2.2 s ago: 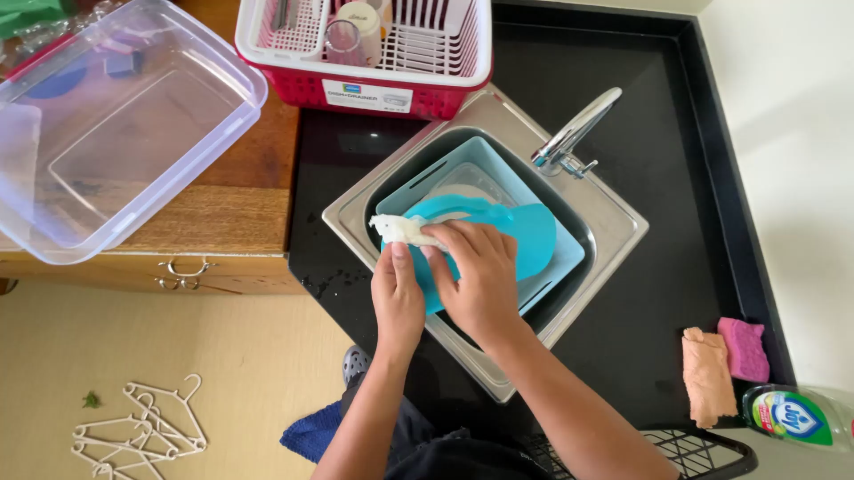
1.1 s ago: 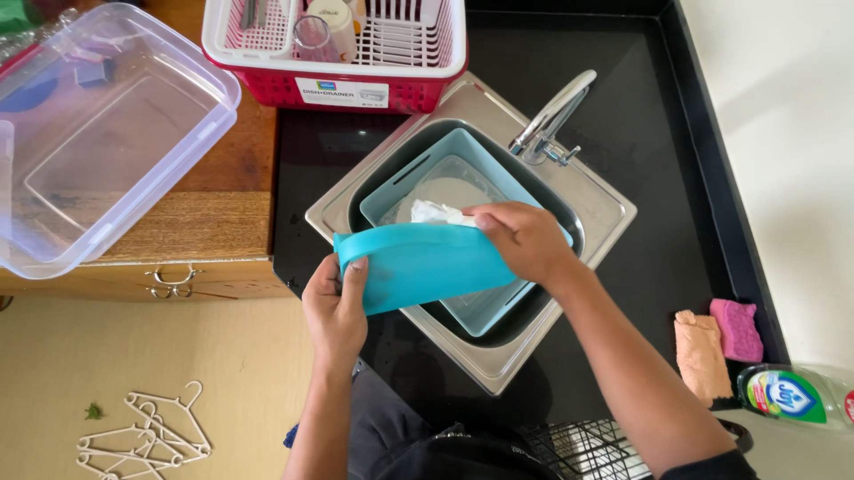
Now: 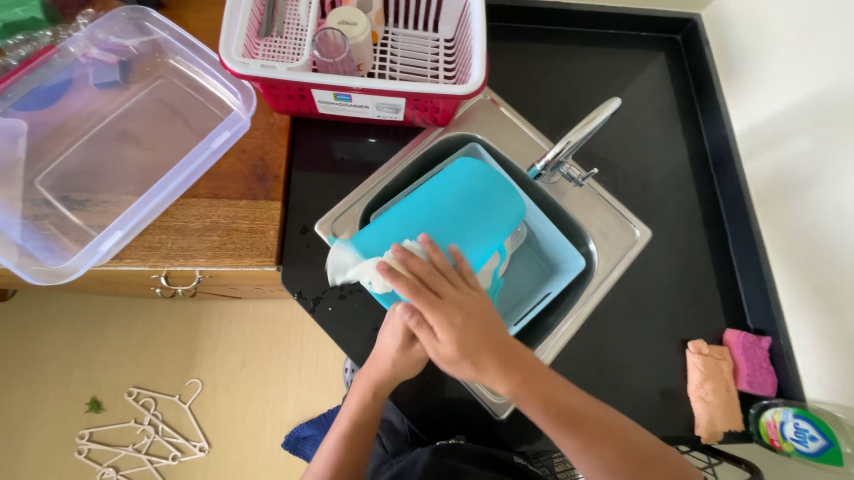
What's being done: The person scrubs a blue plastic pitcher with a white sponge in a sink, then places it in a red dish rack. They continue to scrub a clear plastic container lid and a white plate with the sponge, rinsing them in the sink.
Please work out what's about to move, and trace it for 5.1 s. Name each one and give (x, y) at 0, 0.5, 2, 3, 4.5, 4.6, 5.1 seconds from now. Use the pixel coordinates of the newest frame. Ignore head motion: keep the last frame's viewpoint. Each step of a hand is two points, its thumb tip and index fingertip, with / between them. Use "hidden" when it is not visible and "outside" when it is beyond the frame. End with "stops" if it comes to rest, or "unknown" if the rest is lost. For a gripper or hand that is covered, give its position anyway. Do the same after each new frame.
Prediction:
blue plastic pitcher: (438, 224) (425, 261) (413, 274) (438, 322) (446, 286) (441, 285) (458, 265)
white sponge cloth: (374, 268) (397, 227) (513, 239) (483, 328) (508, 226) (453, 256) (404, 299)
left hand: (445, 318)/(446, 303) (458, 341)/(452, 340) (409, 316)/(411, 296) (429, 361)/(436, 327) (408, 342)/(422, 306) (415, 335)/(425, 309) (448, 356)/(458, 324)
right hand: (406, 307)/(391, 256) (425, 251)/(408, 218) (556, 240)/(542, 216) (477, 337)/(448, 297) (512, 242)/(511, 212) (462, 289)/(453, 260) (424, 318)/(409, 299)

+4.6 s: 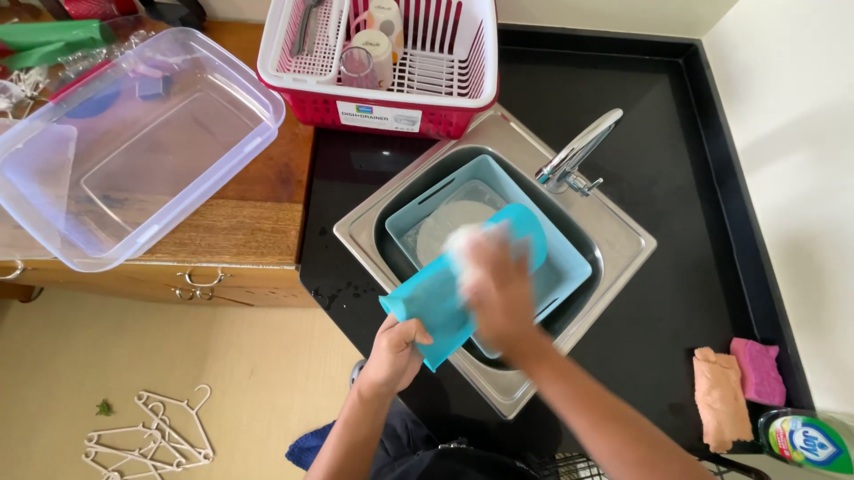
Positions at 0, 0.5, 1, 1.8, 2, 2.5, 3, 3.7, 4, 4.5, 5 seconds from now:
blue plastic pitcher: (451, 285) (467, 265) (452, 284) (442, 291) (442, 295) (424, 280) (416, 286) (428, 288) (447, 263) (404, 240) (383, 234)
white sponge cloth: (463, 253) (418, 292) (472, 243) (492, 246) (482, 252) (491, 246) (463, 216) (461, 202) (381, 264) (390, 264) (389, 277)
left hand: (425, 333)/(435, 308) (457, 352)/(467, 321) (458, 365)/(465, 339) (444, 371)/(448, 360) (445, 375)/(455, 346) (430, 362)/(437, 336) (436, 369)/(443, 341) (424, 363)/(435, 345) (432, 352)/(432, 345) (397, 317)/(407, 260) (342, 272)/(353, 268)
right hand: (472, 285)/(463, 257) (436, 310)/(422, 292) (488, 260)/(470, 243) (512, 271)/(502, 243) (497, 281)/(483, 264) (495, 268)/(487, 248) (478, 235)/(464, 213) (473, 218)/(463, 193) (389, 276)/(375, 252) (407, 279)/(396, 248) (397, 290)/(390, 268)

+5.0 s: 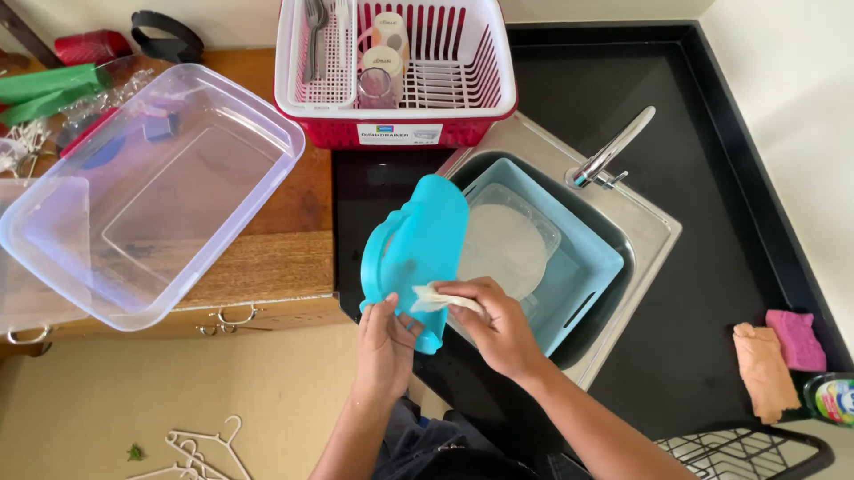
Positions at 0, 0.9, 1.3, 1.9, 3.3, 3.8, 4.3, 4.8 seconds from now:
blue plastic pitcher: (422, 253) (456, 283) (476, 297) (486, 306) (533, 283) (545, 287) (545, 292) (508, 302)
white sponge cloth: (443, 299) (548, 227) (519, 256) (555, 221) (544, 347) (475, 273) (491, 258) (557, 259)
left hand: (387, 298)/(396, 293) (385, 330)/(413, 310) (406, 333)/(432, 332) (404, 335)/(424, 336) (455, 290)/(472, 287) (465, 296)/(474, 301) (475, 313)/(475, 322) (425, 325)/(434, 328)
right hand: (453, 310)/(442, 290) (545, 234)/(552, 218) (519, 277)/(524, 239) (560, 246)/(556, 214) (530, 345)/(510, 323) (498, 310)/(483, 269) (513, 291)/(499, 251) (574, 257)/(554, 247)

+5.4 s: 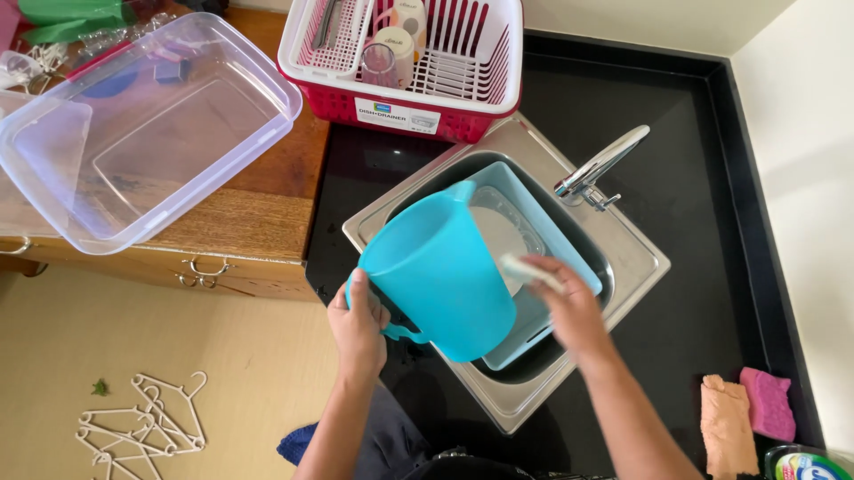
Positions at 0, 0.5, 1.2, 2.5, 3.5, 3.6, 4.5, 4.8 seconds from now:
blue plastic pitcher: (438, 273) (434, 251) (426, 257) (430, 238) (429, 239) (409, 234) (444, 208) (441, 203)
white sponge cloth: (528, 272) (472, 271) (468, 315) hidden hidden hidden hidden (452, 231)
left hand: (356, 272)/(368, 300) (435, 278)/(391, 282) (460, 300)/(415, 305) (353, 247)/(423, 251) (385, 245)/(420, 238) (362, 245)/(402, 231) (396, 245)/(410, 229) (358, 206)/(398, 199)
right hand: (535, 282)/(528, 260) (483, 290)/(472, 278) (445, 325)/(436, 307) (428, 313)/(403, 276) (404, 287)/(400, 272) (397, 285)/(396, 288) (390, 258)/(416, 208) (442, 261)/(437, 232)

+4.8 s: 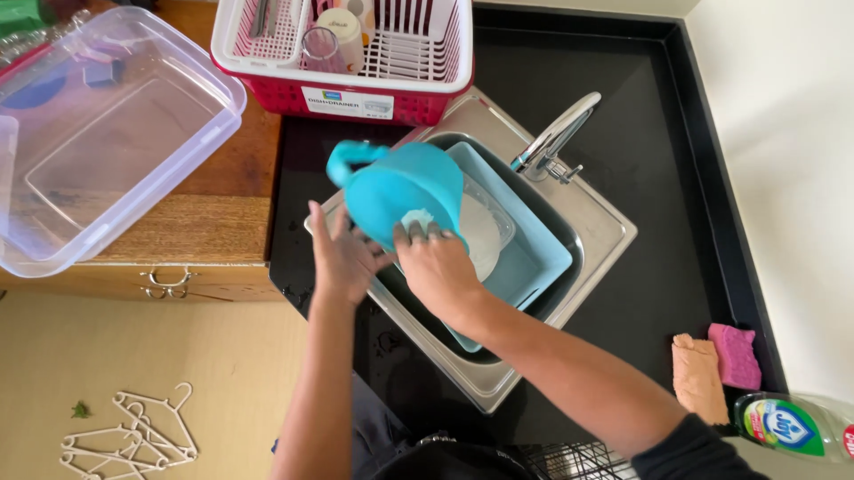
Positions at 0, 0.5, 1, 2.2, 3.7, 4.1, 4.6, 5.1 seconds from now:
blue plastic pitcher: (404, 193) (432, 208) (416, 204) (449, 207) (420, 209) (409, 221) (411, 220) (392, 215)
white sponge cloth: (418, 221) (397, 234) hidden hidden hidden (385, 270) (390, 273) (395, 275)
left hand: (316, 205)/(360, 193) (380, 220)/(392, 203) (370, 214)/(380, 197) (408, 253)/(408, 227) (327, 225)/(379, 219) (361, 222)/(392, 217) (363, 220)/(396, 211) (350, 228)/(382, 209)
right hand: (411, 253)/(403, 224) (390, 229)/(378, 223) (401, 245)/(383, 216) (415, 203)/(408, 209) (418, 271)/(392, 240) (401, 282)/(375, 272) (388, 264)/(387, 263) (396, 307)/(388, 253)

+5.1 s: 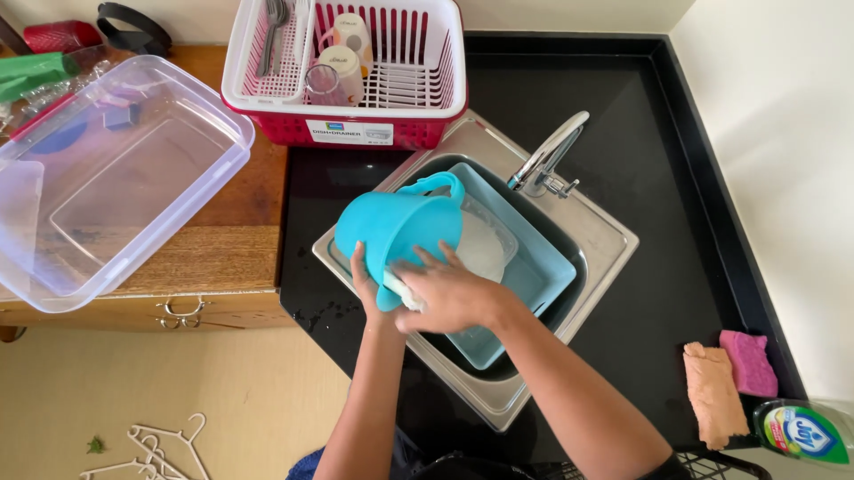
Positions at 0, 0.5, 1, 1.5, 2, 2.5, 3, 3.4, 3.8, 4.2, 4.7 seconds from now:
blue plastic pitcher: (398, 232) (404, 233) (423, 232) (421, 232) (377, 227) (421, 232) (411, 240) (422, 261) (415, 267) (430, 264) (428, 253)
white sponge cloth: (402, 289) (402, 276) (402, 267) (403, 258) (403, 247) (415, 211) (409, 292) (405, 295) (424, 266) (405, 268) (405, 282)
left hand: (357, 245)/(387, 227) (363, 245)/(389, 233) (396, 245)/(394, 237) (377, 252)/(409, 236) (342, 242)/(371, 222) (382, 257)/(409, 245) (390, 251)/(365, 232) (375, 249)/(376, 230) (378, 268)/(371, 251) (400, 284)/(384, 266) (369, 261)/(387, 246)
right hand: (404, 321)/(395, 268) (397, 287)/(392, 275) (407, 267)/(403, 238) (406, 241)/(392, 234) (415, 246)/(406, 226) (435, 217)/(419, 214) (420, 303)/(397, 277) (414, 317)/(394, 289) (437, 273)/(428, 250) (402, 270)/(389, 273) (407, 288)/(391, 278)

